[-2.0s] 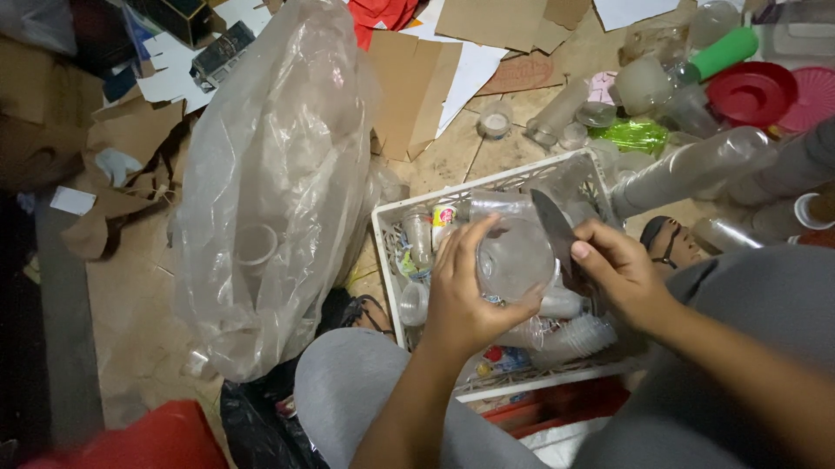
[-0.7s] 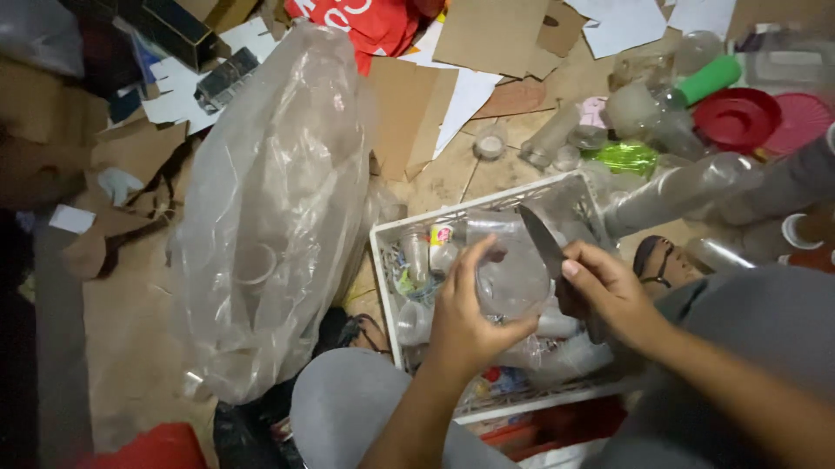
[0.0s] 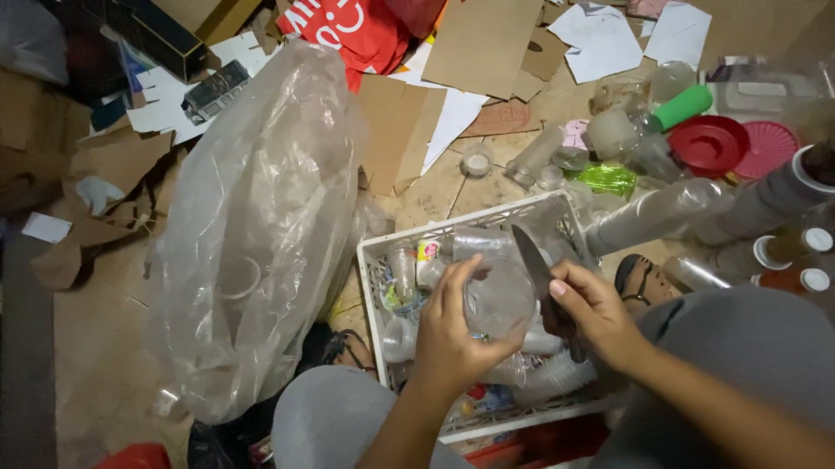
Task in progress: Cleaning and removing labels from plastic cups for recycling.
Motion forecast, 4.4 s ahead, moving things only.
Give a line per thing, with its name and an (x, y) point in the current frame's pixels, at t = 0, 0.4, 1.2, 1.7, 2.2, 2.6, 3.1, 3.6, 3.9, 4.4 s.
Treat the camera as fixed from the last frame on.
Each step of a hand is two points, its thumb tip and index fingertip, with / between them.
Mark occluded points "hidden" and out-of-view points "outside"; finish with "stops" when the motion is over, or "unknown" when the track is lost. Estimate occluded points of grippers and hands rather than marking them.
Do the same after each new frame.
clear plastic cup: (498, 300) (499, 297) (512, 324) (511, 324) (512, 320) (512, 318) (503, 306) (509, 301) stops
dark-bladed knife: (547, 284) (548, 287) (562, 283) (561, 295) (558, 293) (559, 293) (553, 288) (554, 281) (549, 283) (547, 291)
left hand: (527, 325)/(481, 258) (523, 336)/(481, 257) (533, 352)/(499, 284) (533, 351)/(496, 284) (535, 356)/(497, 278) (532, 349)/(496, 277) (518, 340)/(484, 266) (530, 339)/(491, 260) stops

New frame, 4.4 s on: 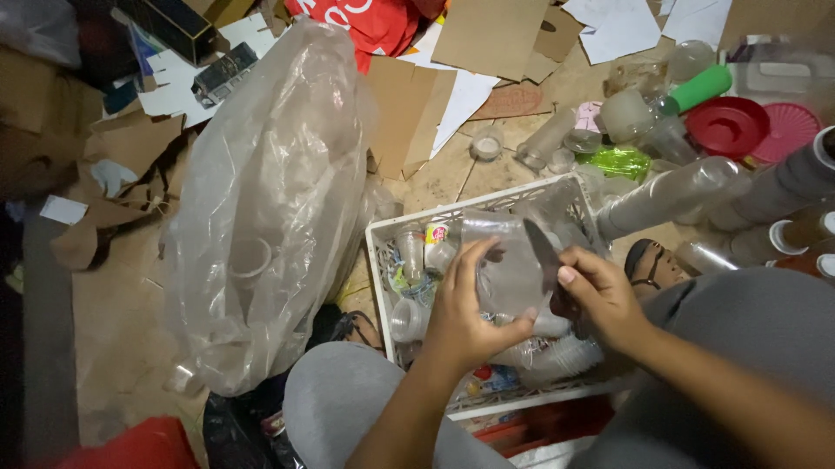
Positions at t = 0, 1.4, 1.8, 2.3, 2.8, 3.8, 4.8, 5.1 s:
clear plastic cup: (511, 279) (508, 279) (508, 275) (500, 270) (497, 261) (494, 264) (505, 264) (498, 261)
dark-bladed knife: (556, 274) (552, 266) (553, 265) (549, 264) stops
left hand: (532, 316)/(494, 241) (530, 319)/(490, 245) (525, 315)/(489, 239) (520, 298)/(476, 230) (523, 295)/(475, 228) (504, 305)/(472, 232) (515, 304)/(478, 235) (513, 295)/(474, 231)

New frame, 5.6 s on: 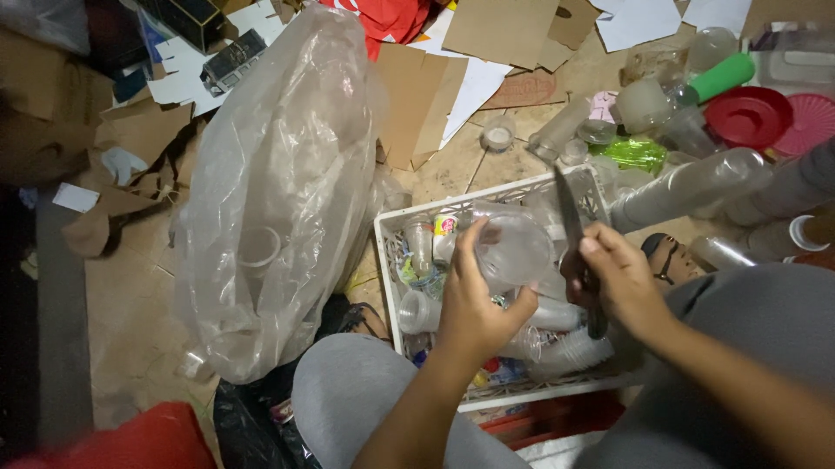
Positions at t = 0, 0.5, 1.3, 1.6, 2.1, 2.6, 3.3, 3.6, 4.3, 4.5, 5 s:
clear plastic cup: (514, 254) (522, 251) (525, 253) (527, 253) (522, 248) (517, 248) (526, 252) stops
dark-bladed knife: (578, 245) (592, 239) (601, 240) (605, 241) (601, 242) (590, 243) (606, 239) (614, 240) (607, 226) (603, 225) (597, 234)
left hand: (529, 291)/(482, 222) (529, 273)/(502, 223) (531, 273)/(513, 225) (530, 272)/(512, 226) (526, 268)/(503, 223) (519, 264)/(489, 220) (537, 277)/(504, 225) (539, 278)/(515, 227) (535, 288)/(492, 221) (534, 294)/(489, 223) (537, 294)/(493, 225)
right hand: (584, 243)/(574, 259) (559, 269)/(578, 248) (559, 271)/(584, 252) (563, 270)/(586, 249) (556, 274)/(583, 252) (548, 277)/(564, 259) (562, 276)/(586, 252) (567, 268)/(603, 247) (571, 249)/(592, 239) (572, 251)/(586, 233) (607, 223)/(579, 237)

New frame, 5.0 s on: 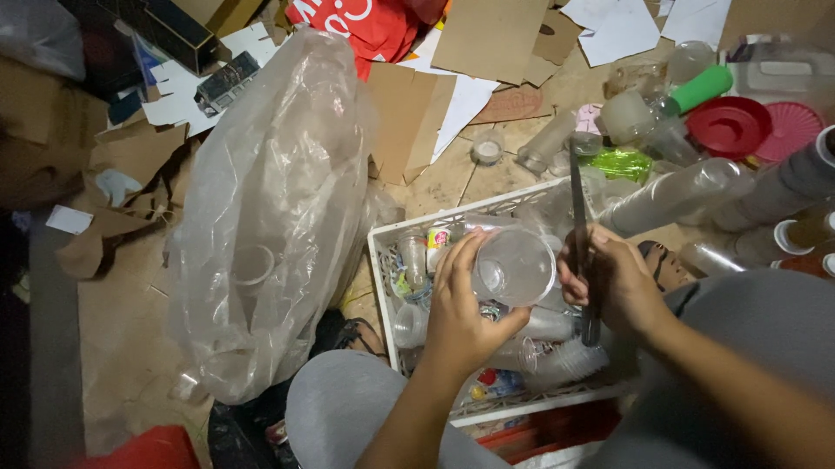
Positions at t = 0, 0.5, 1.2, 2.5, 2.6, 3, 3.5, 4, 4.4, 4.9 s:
clear plastic cup: (514, 267) (517, 272) (513, 277) (482, 267) (476, 269) (459, 294) (435, 323) (449, 324) (461, 316) (447, 322)
dark-bladed knife: (583, 244) (576, 253) (586, 285) (585, 255) (591, 257) (633, 249) (607, 323) (594, 300) (563, 233) (572, 272)
left hand: (526, 304)/(480, 237) (529, 297)/(485, 237) (527, 299)/(485, 238) (498, 289)/(459, 234) (492, 291)/(454, 236) (484, 319)/(439, 257) (451, 358)/(416, 291) (472, 361)/(429, 287) (483, 339)/(441, 273) (467, 344)/(425, 282)
right hand: (591, 233)/(566, 247) (586, 247)/(556, 260) (551, 307)/(556, 296) (575, 306)/(568, 289) (584, 307)/(581, 277) (610, 298)/(607, 273) (641, 343)/(600, 313) (628, 316)/(568, 291) (561, 230)/(559, 234) (603, 292)/(568, 271)

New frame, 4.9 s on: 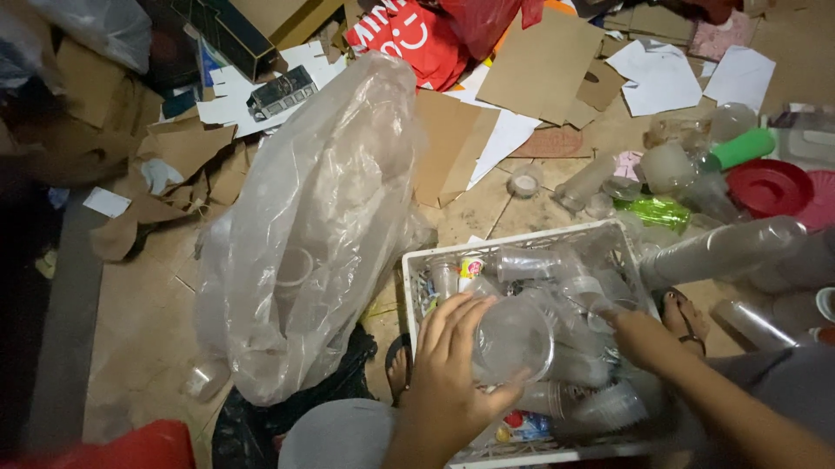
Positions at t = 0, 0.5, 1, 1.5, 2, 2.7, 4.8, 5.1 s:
clear plastic cup: (510, 343) (511, 342) (510, 342) (510, 343) (509, 344) (574, 339) (602, 328) (598, 330)
dark-bladed knife: (598, 313) (599, 265) (594, 307) (594, 300) (594, 289) (647, 276) (691, 257) (687, 257)
left hand: (526, 367)/(491, 300) (528, 369)/(493, 302) (529, 370)/(494, 299) (527, 371)/(493, 302) (517, 377)/(493, 304) (594, 376)/(556, 297) unknown
right hand: (628, 336)/(593, 312) (612, 292)/(611, 264) (626, 330)/(615, 329) (621, 328)/(584, 286) (604, 310)/(605, 301) (627, 323)/(616, 316) (634, 307)/(672, 298) (633, 308)/(666, 297)

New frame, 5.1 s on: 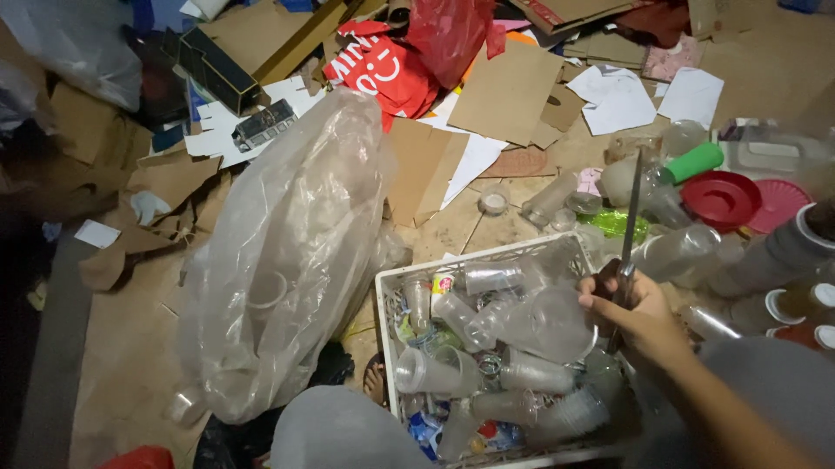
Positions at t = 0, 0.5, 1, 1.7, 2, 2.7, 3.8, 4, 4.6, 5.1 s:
clear plastic cup: (553, 326) (544, 317) (539, 341) (510, 347) (433, 324) (414, 314) (428, 324) (432, 322) stops
dark-bladed knife: (628, 254) (633, 257) (620, 274) (578, 283) (523, 334) (509, 343) stops
left hand: (477, 407)/(486, 366) (554, 372)/(507, 298) (559, 374)/(512, 304) (537, 375)/(494, 310) (466, 341)/(418, 283) (434, 326)/(402, 294) (465, 329)/(435, 297) (462, 328)/(433, 297) (462, 326)/(427, 296) (460, 326)/(419, 296)
right hand: (583, 303)/(612, 292) (579, 303)/(610, 301) (568, 323)/(597, 321) (567, 330)/(568, 329) (556, 345)/(536, 337) (544, 360)/(520, 335) (545, 355)/(520, 329) stops

